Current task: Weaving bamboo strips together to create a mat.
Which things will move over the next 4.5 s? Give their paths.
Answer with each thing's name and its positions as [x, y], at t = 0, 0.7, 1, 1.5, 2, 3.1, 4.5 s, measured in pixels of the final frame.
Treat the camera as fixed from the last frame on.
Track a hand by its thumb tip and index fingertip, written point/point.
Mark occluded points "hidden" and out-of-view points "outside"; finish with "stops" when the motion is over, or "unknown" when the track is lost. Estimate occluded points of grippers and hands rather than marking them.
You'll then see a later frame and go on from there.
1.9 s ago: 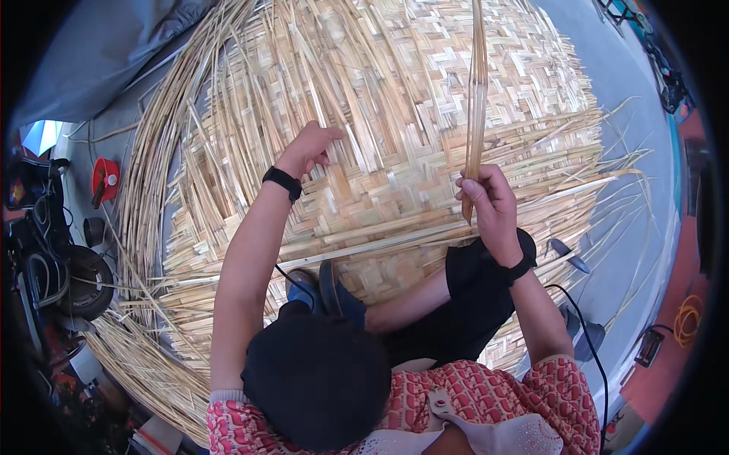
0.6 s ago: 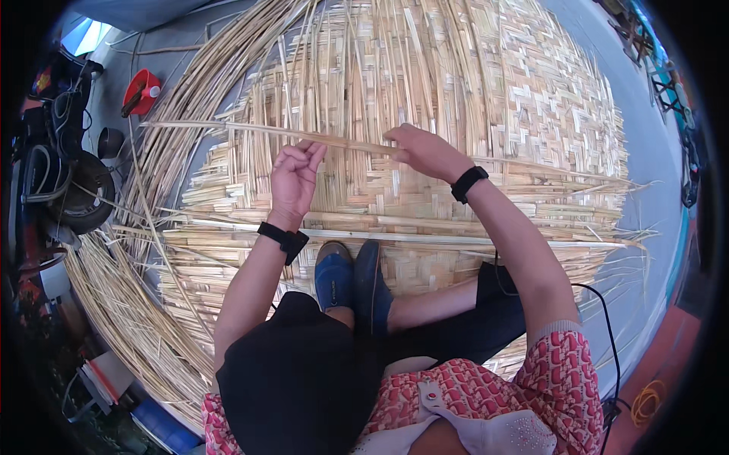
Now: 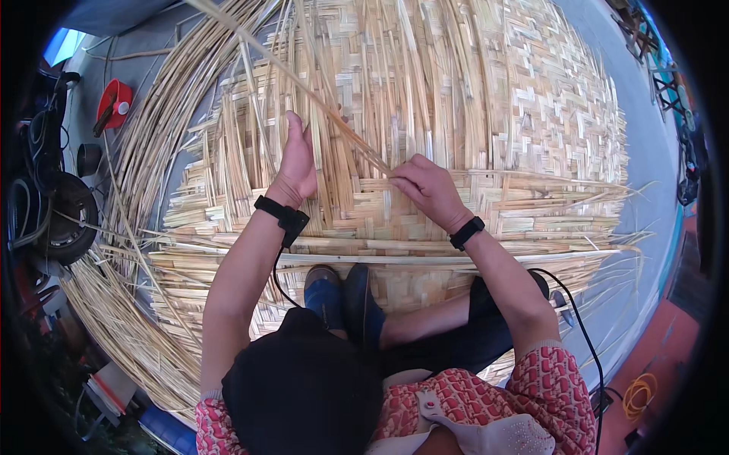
long tan bamboo strip: [347, 131] [399, 171] [375, 171] [316, 183] [314, 170] [280, 177] [280, 182]
left hand: [313, 110]/[347, 123] [341, 130]/[357, 142] [346, 120]/[365, 128] [283, 179]/[284, 170] [285, 165]/[290, 161] [246, 170]/[248, 155] [260, 184]/[258, 177]
right hand: [394, 185]/[395, 181] [397, 174]/[404, 175] [388, 163]/[391, 167] [365, 156]/[365, 152] [366, 137]/[376, 140] [389, 187]/[377, 171] [306, 154]/[304, 149]

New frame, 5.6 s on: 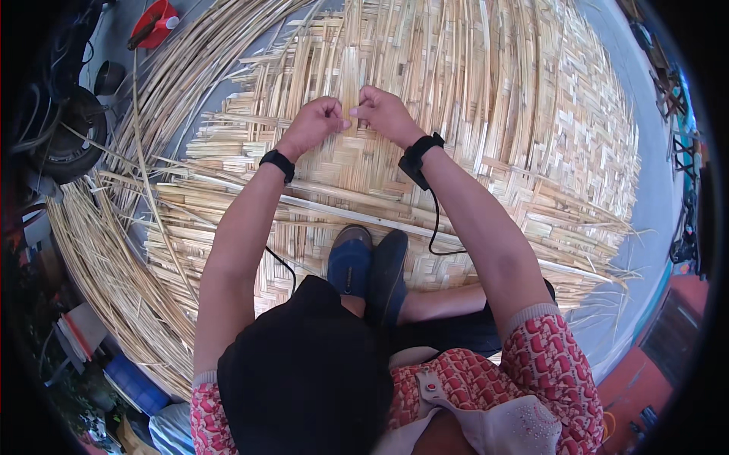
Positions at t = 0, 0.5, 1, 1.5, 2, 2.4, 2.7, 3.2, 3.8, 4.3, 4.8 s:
long tan bamboo strip: [336, 127] [342, 133] [311, 148] [311, 132] [314, 133] [288, 134] [256, 130] [257, 123] [263, 122] [290, 133] [308, 134]
left hand: [348, 125]/[337, 123] [308, 100]/[306, 86] [285, 105]/[295, 101] [308, 113]/[314, 95] [276, 124]/[276, 112] [245, 127]/[245, 120] [234, 118]/[230, 112] [266, 118]/[269, 108] [249, 104]/[251, 94] [234, 120]/[235, 114] [157, 152]/[150, 150]
right hand: [348, 111]/[360, 111] [364, 87]/[377, 87] [327, 143]/[328, 137] [328, 140]/[329, 137] [330, 130]/[330, 113] [332, 133]/[339, 99] [271, 134]/[268, 121] [264, 128]/[270, 127] [279, 117]/[274, 116] [337, 152]/[334, 123] [380, 161]/[374, 148]

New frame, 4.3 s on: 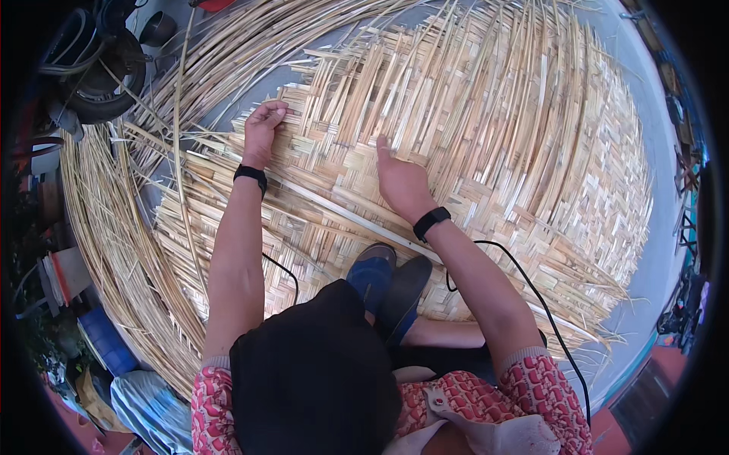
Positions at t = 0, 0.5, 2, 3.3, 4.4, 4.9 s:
long tan bamboo strip: [342, 139] [359, 144] [504, 184] [532, 169] [516, 172] [535, 176]
left hand: [283, 109]/[286, 104] [196, 119]/[189, 115] [520, 197]/[525, 195] [519, 214]/[517, 209] [529, 192]/[527, 191] [536, 193]/[534, 188]
right hand: [381, 169]/[384, 140] [425, 189]/[420, 175] [512, 271]/[511, 257] [634, 232]/[635, 207] [530, 206]/[527, 197] [583, 224]/[579, 217]

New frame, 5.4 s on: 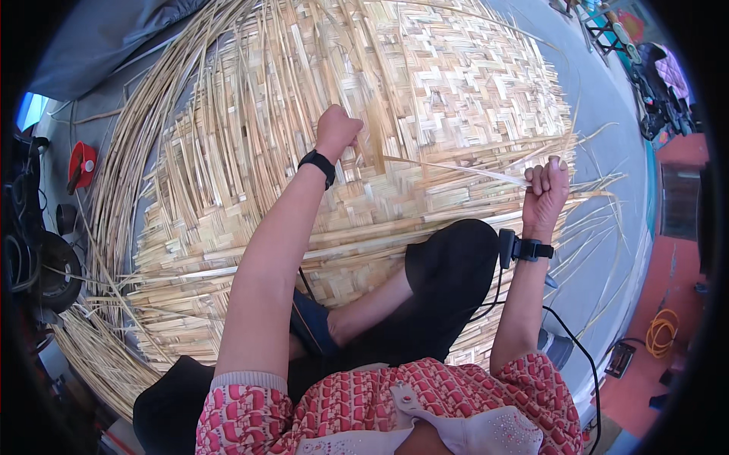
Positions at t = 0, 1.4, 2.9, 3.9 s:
long tan bamboo strip: [439, 166] [446, 146] [422, 92] [435, 154]
left hand: [356, 122]/[351, 117] [403, 155]/[404, 148] [409, 147]/[408, 146] [376, 197]/[369, 166]
right hand: [556, 159]/[552, 166] [417, 130]/[414, 121] [438, 106]/[438, 67] [561, 169]/[562, 168]

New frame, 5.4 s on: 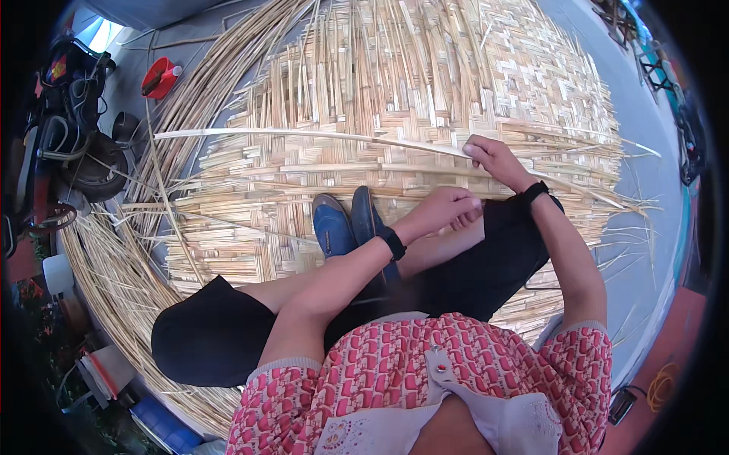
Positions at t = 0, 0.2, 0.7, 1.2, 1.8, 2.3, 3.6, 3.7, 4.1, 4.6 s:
long pale bamboo strip: [410, 144] [435, 139] [463, 127] [465, 137] [471, 95] [491, 79] [513, 84] [484, 94] [498, 106] [467, 83]
left hand: [474, 198]/[476, 192] [406, 137]/[402, 118] [409, 122]/[408, 109] [436, 81]/[430, 80] [434, 69]/[434, 74] [458, 108]/[449, 105] [485, 55]/[490, 70] [451, 32]/[449, 35] [390, 47]/[385, 47] [345, 78]/[341, 75]
right hand: [464, 151]/[470, 158] [472, 140]/[473, 155] [465, 137]/[468, 130] [481, 88]/[474, 85] [467, 70]/[456, 77] [487, 82]/[488, 86] [507, 96]/[505, 94] [488, 102]/[486, 92] [509, 113]/[506, 106] [494, 95]/[501, 93]

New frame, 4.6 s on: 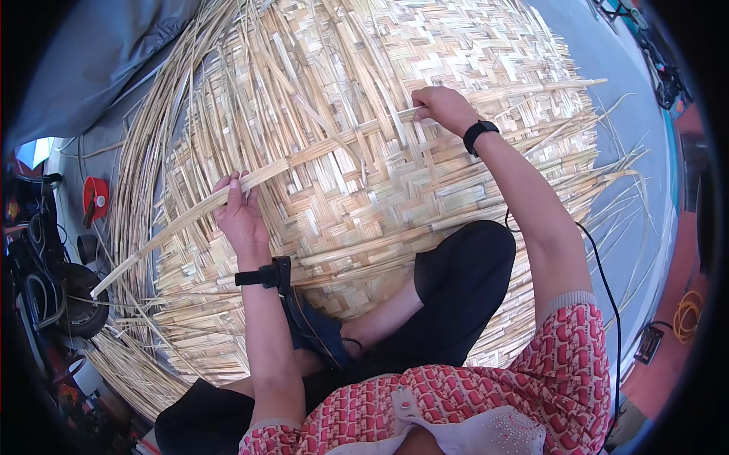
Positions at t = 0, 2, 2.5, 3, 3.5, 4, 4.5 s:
long pale bamboo strip: [370, 126] [380, 152] [367, 163] stops
left hand: [231, 182]/[227, 178] [362, 131]/[357, 104] [348, 133]/[344, 130] [350, 131]/[343, 126] [343, 132]/[340, 125] [325, 137]/[327, 127] [350, 159]/[345, 149]

